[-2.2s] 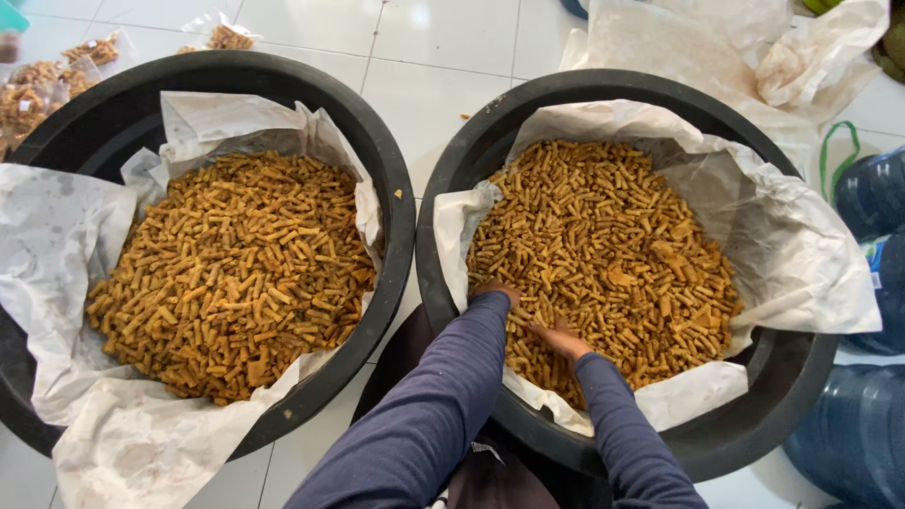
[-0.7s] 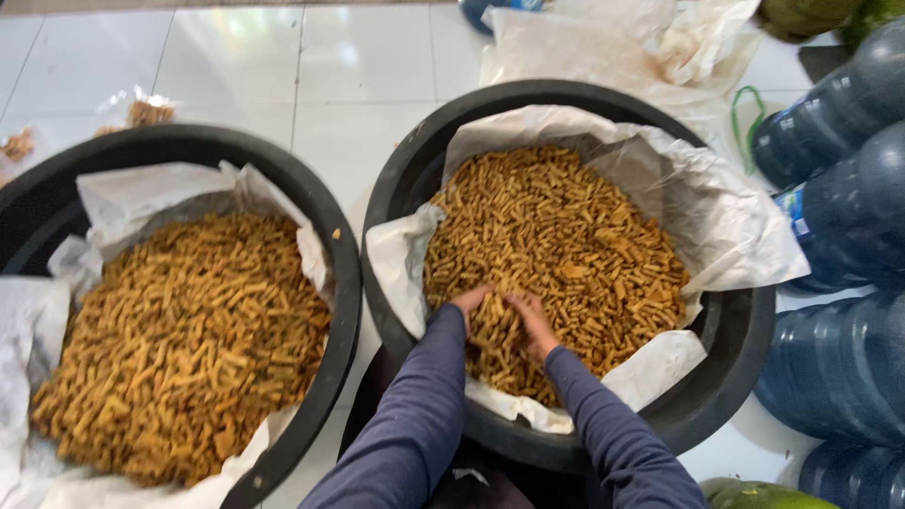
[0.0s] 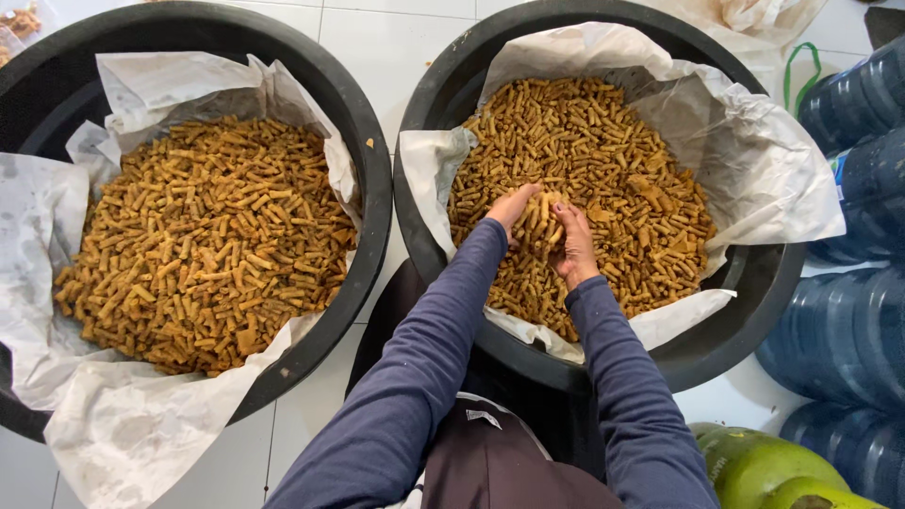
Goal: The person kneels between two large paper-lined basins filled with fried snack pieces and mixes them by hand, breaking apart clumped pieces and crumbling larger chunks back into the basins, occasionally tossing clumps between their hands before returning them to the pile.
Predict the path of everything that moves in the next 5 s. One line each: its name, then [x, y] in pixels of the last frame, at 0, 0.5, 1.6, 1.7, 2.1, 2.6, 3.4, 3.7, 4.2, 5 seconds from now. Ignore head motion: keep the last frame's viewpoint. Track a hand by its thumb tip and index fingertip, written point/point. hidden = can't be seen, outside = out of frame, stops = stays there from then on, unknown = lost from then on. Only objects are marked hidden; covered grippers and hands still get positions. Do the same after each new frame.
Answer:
handful of fried snack sticks: [539, 223] [548, 199] [141, 163] [122, 212] hidden hidden hidden hidden hidden hidden
left hand: [536, 186]/[532, 195] [539, 161]/[543, 172] [95, 130]/[135, 124] [74, 173]/[105, 161] [140, 170]/[103, 159] [498, 110]/[505, 108] [455, 161]/[456, 160] [458, 160]/[460, 159] [465, 156]/[466, 153] [506, 186]/[472, 198]
right hand: [560, 206]/[558, 202] [572, 189]/[570, 182] [138, 147]/[165, 124] [86, 182]/[114, 156] [222, 232]/[217, 213] [622, 146]/[617, 145] [462, 113]/[467, 106] [511, 144]/[511, 139] [505, 106]/[515, 81] [584, 176]/[609, 158]

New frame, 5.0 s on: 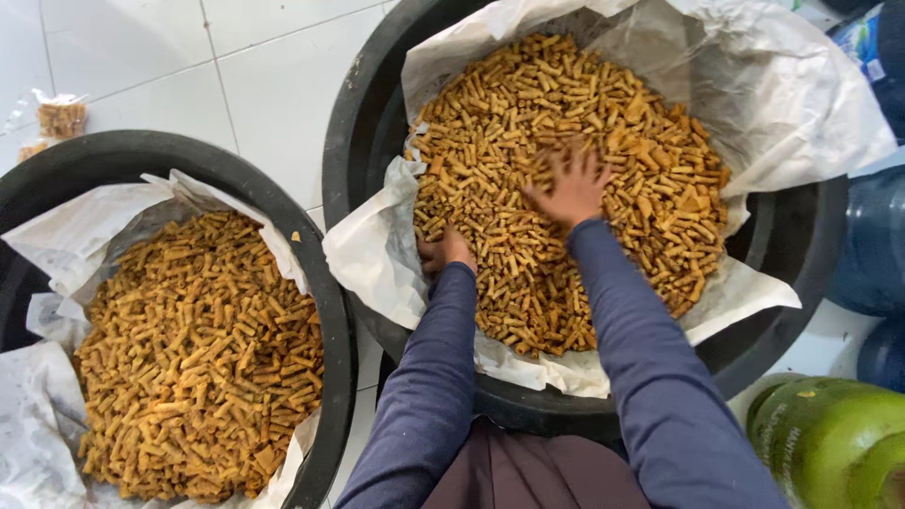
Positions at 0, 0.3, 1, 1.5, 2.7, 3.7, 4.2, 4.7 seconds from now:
handful of fried snack sticks: hidden hidden hidden hidden [541, 196] [542, 241] [507, 206] [38, 407]
left hand: [445, 225]/[418, 243] [434, 237]/[409, 248] [449, 216]/[430, 232] [461, 206]/[442, 228] [511, 165]/[521, 161] [513, 214]/[523, 212] [458, 173]/[479, 166] outside
right hand: [525, 187]/[550, 153] [501, 253]/[515, 217] [547, 196]/[561, 195] [553, 191]/[557, 194] [578, 174]/[569, 165] [566, 220]/[566, 215] [531, 188]/[533, 178] outside

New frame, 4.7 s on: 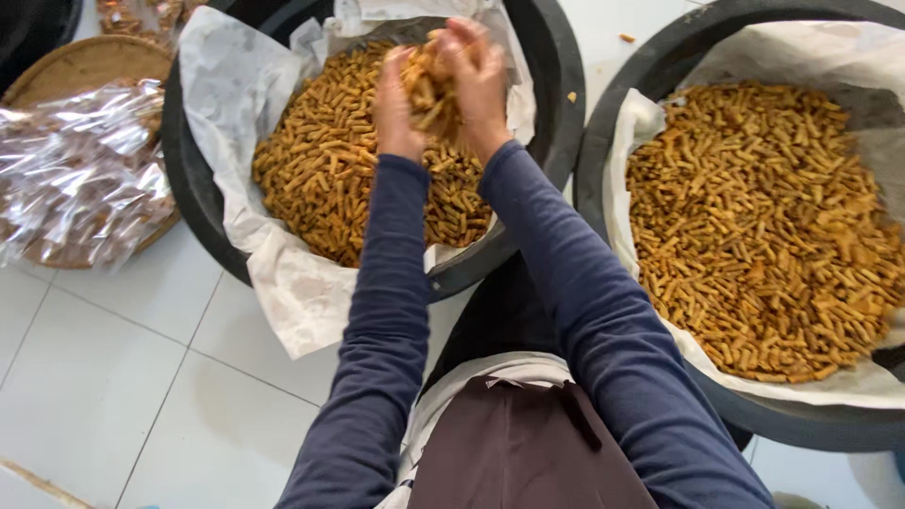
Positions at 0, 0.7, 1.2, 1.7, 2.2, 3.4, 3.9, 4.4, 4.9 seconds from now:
handful of fried snack sticks: hidden hidden hidden hidden hidden [688, 220] [699, 214] [713, 209] [749, 191]
left hand: [399, 51]/[408, 50] [580, 72]/[583, 56] [649, 186]/[638, 198] [624, 185]/[608, 198] [645, 179]/[620, 192] [668, 177]/[636, 188] [682, 176]/[653, 188] [700, 176]/[683, 183] [729, 164]/[728, 167]
right hand: [450, 40]/[457, 22] [788, 163]/[772, 147] [804, 257]/[789, 273] [782, 228]/[777, 259] [760, 215]/[754, 226] [750, 199]/[746, 201] [767, 204]/[747, 207] [769, 195]/[748, 189] [801, 184]/[791, 172]

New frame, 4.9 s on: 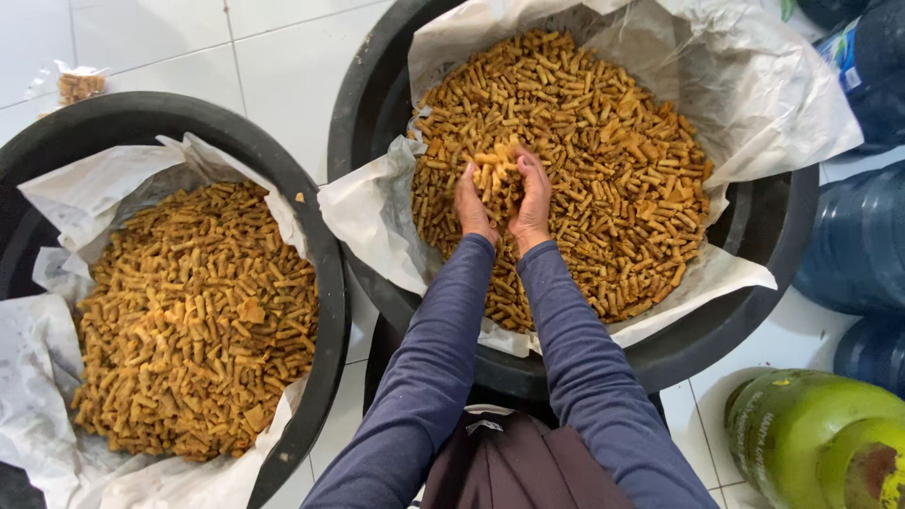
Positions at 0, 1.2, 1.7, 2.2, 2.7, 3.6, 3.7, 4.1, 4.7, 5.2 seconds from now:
handful of fried snack sticks: [498, 182] [45, 377] hidden hidden hidden hidden hidden hidden hidden hidden
handful of fried snack sticks: hidden hidden hidden hidden hidden hidden hidden [489, 274] [482, 238] [480, 224]
left hand: [468, 168]/[477, 164] outside/[3, 360] [41, 343]/[41, 325] [389, 196]/[398, 185] [439, 252]/[433, 265] [449, 249]/[440, 267] [451, 248]/[439, 265] [451, 244]/[453, 262] [454, 207]/[458, 209] [453, 202]/[455, 201]
right hand: [524, 162]/[515, 150] outside [182, 337]/[169, 316] [516, 249]/[522, 254] [496, 261]/[539, 259] [500, 244]/[513, 245] [494, 245]/[509, 244] [499, 244]/[511, 248] [500, 216]/[490, 210] [496, 204]/[482, 198]

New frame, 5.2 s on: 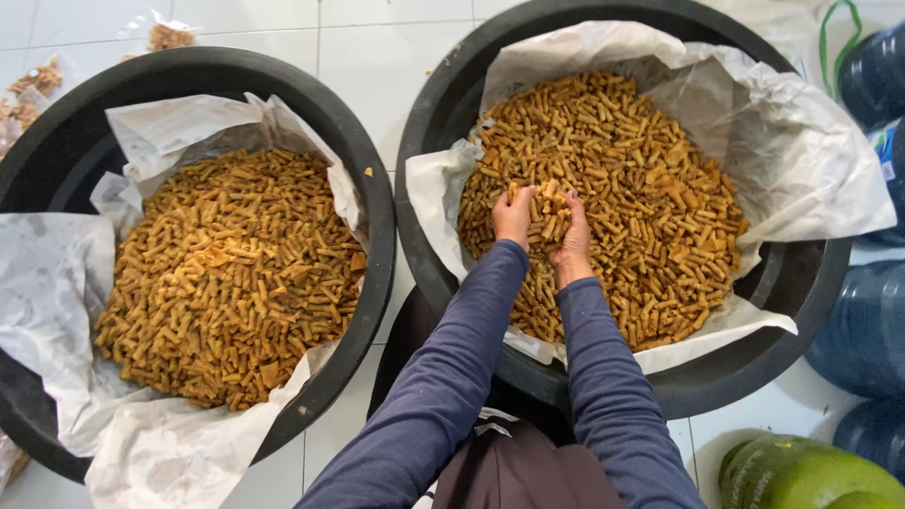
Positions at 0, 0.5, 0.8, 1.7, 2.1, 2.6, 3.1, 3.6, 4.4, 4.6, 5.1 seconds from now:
handful of fried snack sticks: [547, 212] [541, 225] [533, 196] [188, 272] hidden hidden hidden hidden hidden hidden hidden
left hand: [530, 185]/[530, 186] [521, 197]/[520, 199] [500, 167]/[504, 169] [190, 278]/[146, 276] [272, 261]/[224, 230] [280, 167]/[241, 139] [250, 128]/[235, 128] [367, 109]/[358, 87] [528, 139]/[526, 140] [528, 155]/[529, 161] [515, 181]/[490, 195]
right hand: [573, 192]/[558, 187] [569, 204]/[550, 198] [562, 177]/[535, 165] [219, 284]/[219, 260] [304, 301]/[298, 282] [301, 264]/[305, 246] [314, 265]/[317, 245] [508, 193]/[501, 177] [546, 124]/[565, 99] [552, 171]/[559, 141] [588, 188]/[597, 164]

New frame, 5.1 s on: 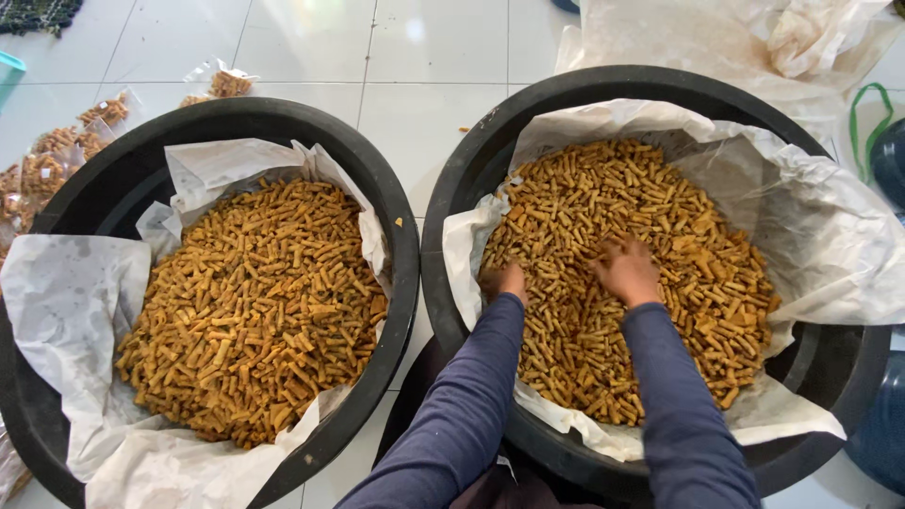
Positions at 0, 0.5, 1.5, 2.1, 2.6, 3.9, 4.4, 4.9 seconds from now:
handful of fried snack sticks: hidden hidden hidden [552, 308] [568, 290] [205, 296] hidden hidden
left hand: [510, 257]/[486, 267] [507, 270]/[485, 285] [531, 273]/[513, 293] [541, 272]/[530, 288] [560, 258]/[562, 263] [173, 281]/[186, 270] [194, 266]/[196, 250] [551, 265]/[555, 257]
right hand: [581, 271]/[593, 247] [556, 312]/[564, 289] [580, 296]/[591, 305] [569, 288]/[570, 289] [587, 274]/[578, 273] [197, 280]/[199, 267] [338, 318]/[331, 300] [587, 335]/[598, 337]

